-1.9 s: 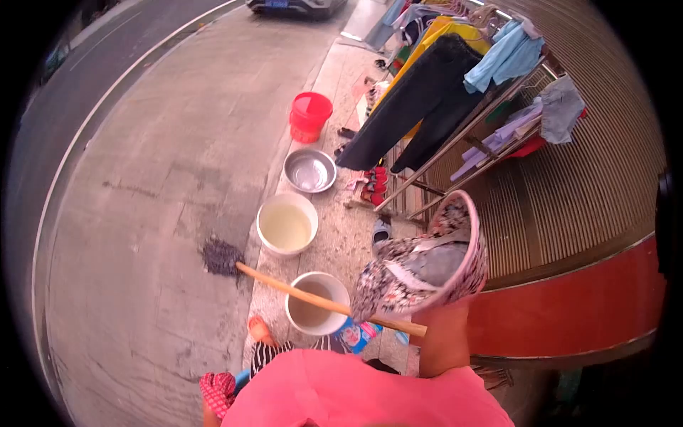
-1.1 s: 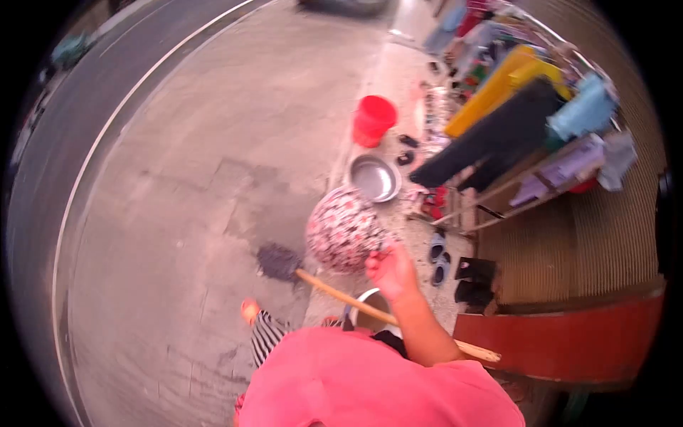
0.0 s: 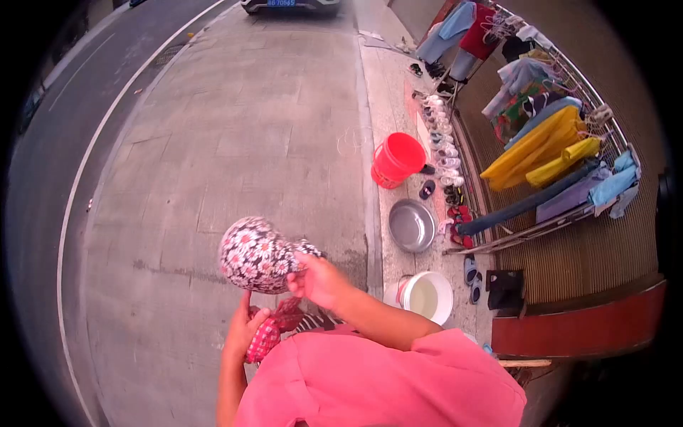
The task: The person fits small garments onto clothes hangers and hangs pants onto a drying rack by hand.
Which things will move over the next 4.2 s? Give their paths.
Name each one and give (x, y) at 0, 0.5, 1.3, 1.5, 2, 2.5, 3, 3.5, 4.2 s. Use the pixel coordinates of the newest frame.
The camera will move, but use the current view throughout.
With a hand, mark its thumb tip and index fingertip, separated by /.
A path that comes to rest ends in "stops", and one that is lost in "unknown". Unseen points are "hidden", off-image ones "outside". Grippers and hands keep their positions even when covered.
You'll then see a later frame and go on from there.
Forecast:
floral sun hat: (259, 255) (223, 165) (205, 141) (208, 142) (214, 69) (228, 30) (240, 12) (254, 0) outside
red checked sleeve cover: (267, 334) (188, 201) (186, 172) (186, 167) (202, 86) (228, 41) (252, 13) (282, 10) (285, 8)
red checked sleeve cover: hidden hidden hidden hidden hidden (241, 34) (241, 20) (254, 4) outside
left hand: (255, 310)/(247, 294) (199, 180)/(194, 179) (192, 154)/(190, 153) (193, 153)/(190, 152) (204, 76)/(204, 77) (223, 33)/(226, 35) (241, 13)/(242, 14) outside/(250, 1) outside
right hand: (293, 252)/(287, 264) (261, 173)/(245, 183) (221, 147)/(223, 127) (226, 139)/(228, 117) (229, 81)/(234, 78) (231, 50)/(237, 43) (259, 9)/(262, 10) (288, 7)/(291, 7) (288, 5)/(294, 6)

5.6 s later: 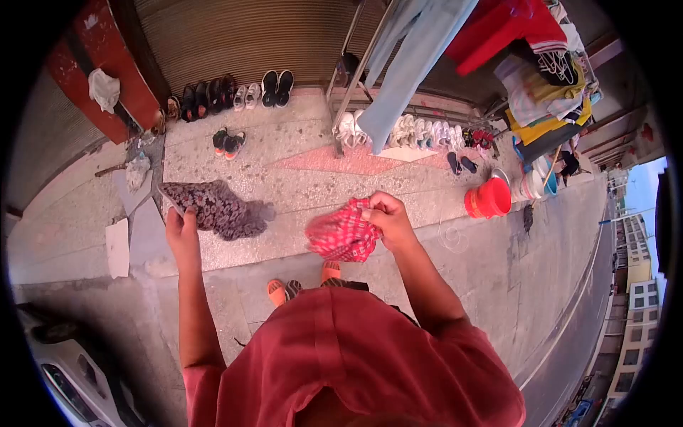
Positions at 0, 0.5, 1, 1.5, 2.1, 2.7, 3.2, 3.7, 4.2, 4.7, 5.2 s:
floral sun hat: (216, 208) (252, 244) (285, 253) (293, 250) (322, 237) (435, 195) (501, 168) (517, 141) (538, 119) (554, 106) (553, 88)
red checked sleeve cover: (350, 235) (364, 224) (339, 222) (361, 209) (377, 192) (499, 146) (546, 145) (548, 126) (566, 111) (572, 82) (561, 59)
red checked sleeve cover: (326, 233) (341, 211) (296, 211) (308, 208) (319, 192) (431, 146) (507, 140) (523, 133) (542, 113) (553, 94) (554, 76)
left hand: (191, 208)/(188, 206) (229, 204)/(230, 188) (290, 215)/(289, 206) (298, 212)/(301, 200) (325, 200)/(330, 183) (438, 149)/(439, 142) (509, 143)/(512, 136) (523, 134)/(527, 130) (540, 110)/(545, 107) (553, 94)/(553, 83) (553, 75)/(553, 59)
right hand: (366, 214)/(372, 210) (365, 197)/(371, 199) (320, 203)/(317, 189) (338, 190)/(330, 178) (341, 187)/(334, 161) (466, 162)/(462, 126) (518, 155)/(516, 143) (531, 138)/(526, 134) (558, 122)/(556, 118) (565, 84)/(562, 78) (555, 62)/(551, 54)

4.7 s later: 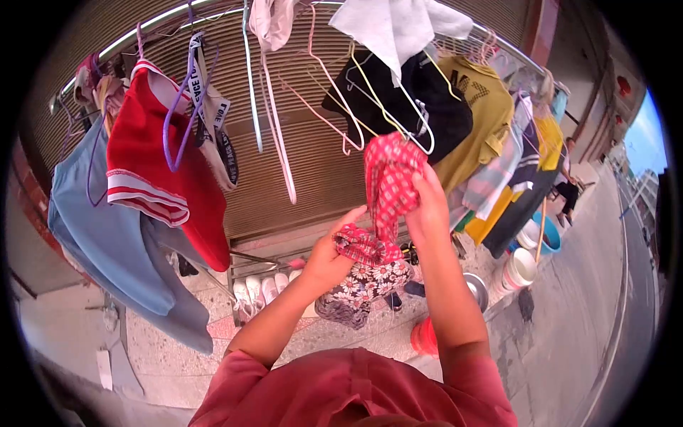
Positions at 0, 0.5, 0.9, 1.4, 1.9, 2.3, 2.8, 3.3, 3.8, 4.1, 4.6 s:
floral sun hat: (359, 290) (332, 245) (326, 223) (311, 213) (315, 215) (326, 226) (329, 235) (320, 222) stops
red checked sleeve cover: (391, 179) (331, 123) (328, 98) (295, 83) (280, 105) (277, 100) (277, 100) (277, 100) (277, 100) (277, 100) hidden
red checked sleeve cover: (365, 246) (347, 190) (331, 173) (324, 158) (321, 161) (326, 168) (335, 173) (358, 115) (325, 103) (286, 115) (299, 136)
pink clothes hanger: (329, 101) (329, 101) (310, 91) (310, 80) (310, 85) (309, 84) (313, 89) (307, 85) stops
left hand: (362, 246)/(361, 209) (346, 187)/(326, 140) (329, 172)/(326, 151) (323, 160)/(333, 156) (320, 163)/(328, 157) (330, 173)/(328, 159) (334, 172)/(331, 152) (315, 157)/(324, 160) (319, 156)/(328, 164) stops
right hand: (416, 176)/(410, 158) (359, 130)/(352, 112) (353, 101)/(347, 89) (308, 78)/(300, 67) (290, 87)/(287, 86) (344, 157)/(334, 143) (342, 179)/(341, 156) (382, 100)/(370, 90) (348, 89)/(335, 78) (307, 94)/(287, 96) (290, 105)/(294, 89)

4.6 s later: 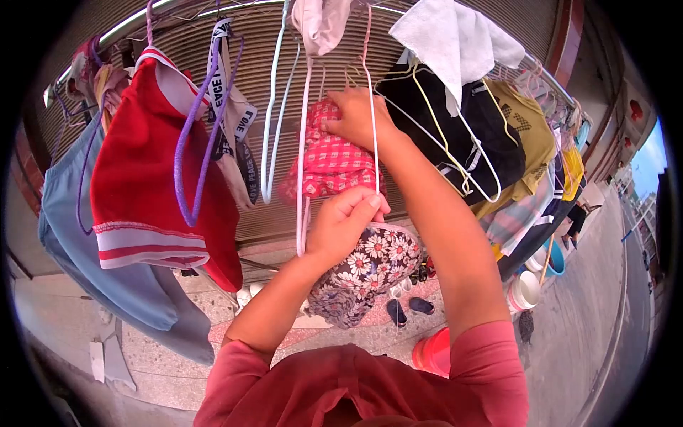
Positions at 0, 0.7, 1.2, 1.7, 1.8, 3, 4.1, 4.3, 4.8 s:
floral sun hat: (365, 271) (354, 270) (354, 267) (363, 270) (364, 271) (360, 280) (383, 274) (386, 279) (345, 287)
red checked sleeve cover: (336, 158) (340, 151) (325, 168) (329, 166) (327, 173) (340, 154) (368, 187) stops
pink clothes hanger: (371, 107) (368, 108) (362, 106) (368, 108) (368, 107) (372, 112) (427, 179) stops
left hand: (376, 199)/(383, 209) (372, 200)/(380, 210) (371, 202)/(377, 212) (381, 200)/(386, 210) (379, 202)/(387, 211) (376, 212)/(386, 200) (371, 279)/(369, 253) (336, 289)/(338, 281) (324, 307)/(323, 294)
right hand: (328, 119)/(334, 100) (363, 85)/(374, 76) (316, 123)/(315, 118) (309, 130)/(310, 128) (311, 156)/(311, 147) (334, 177)/(327, 169) (406, 252)/(411, 245) (417, 253)/(427, 250) (376, 258)/(381, 254)

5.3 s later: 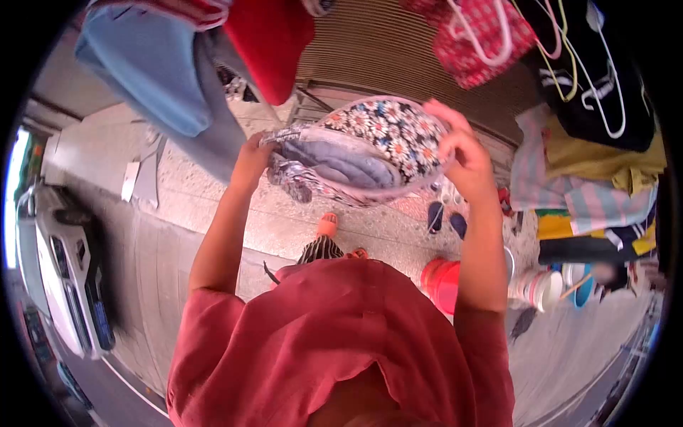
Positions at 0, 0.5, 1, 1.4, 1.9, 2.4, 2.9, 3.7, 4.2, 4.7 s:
floral sun hat: (357, 152) (333, 165) (271, 174) (264, 177) (265, 192) (248, 190) (239, 135) (241, 144) (206, 173) (179, 181)
red checked sleeve cover: (425, 11) (425, 11) (425, 11) (425, 11) outside (355, 179) (298, 186) (323, 145) (269, 198) (284, 198)
red checked sleeve cover: (480, 41) (480, 41) (480, 41) (480, 41) (489, 59) (397, 232) (343, 224) (334, 203) (313, 221) (337, 218)
pink clothes hanger: (550, 32) (550, 32) (550, 32) hidden outside (383, 146) (302, 172) (304, 160) (282, 183) (274, 182)
left hand: (276, 145)/(278, 140) (267, 140)/(270, 126) (247, 155)/(251, 136) (240, 168)/(240, 157) (244, 178)/(248, 164) (243, 166)/(237, 155) (240, 133)/(231, 114) (231, 191)/(228, 164) (197, 176)/(198, 174) (143, 168)/(147, 168)
right hand: (434, 158)/(444, 155) (442, 198)/(434, 176) unknown

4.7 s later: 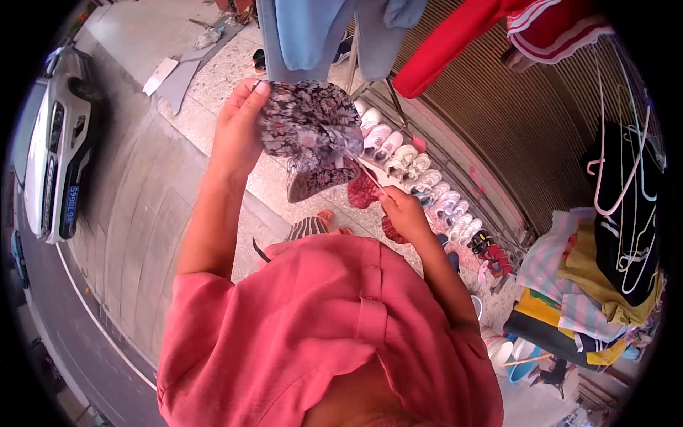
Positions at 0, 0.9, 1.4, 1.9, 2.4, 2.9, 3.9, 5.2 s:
floral sun hat: (312, 133) (351, 161) (348, 162) (345, 175) (330, 178) (332, 166) (325, 172) (161, 94)
red checked sleeve cover: (362, 189) (350, 206) (408, 139) (397, 142) (385, 144) (374, 147) hidden (191, 77)
red checked sleeve cover: (394, 227) (386, 234) (414, 177) (365, 219) (366, 213) (366, 208) (354, 211) hidden
pink clothes hanger: (365, 171) (370, 189) (389, 127) (382, 177) (339, 124) (351, 118) (318, 139) (170, 75)
left hand: (266, 87)/(271, 90) (365, 192)/(362, 183) (334, 215)/(329, 197) (332, 141)/(325, 132) (372, 248)/(370, 244) (305, 153)/(300, 145) (310, 183)/(312, 175) (164, 134)/(160, 129)
right hand: (383, 196)/(380, 193) (378, 202)/(374, 196) (387, 184)/(384, 180) (378, 190)/(373, 185) (371, 188)/(367, 177) (368, 186)/(365, 179) (355, 189)/(349, 176) (162, 89)/(160, 93)

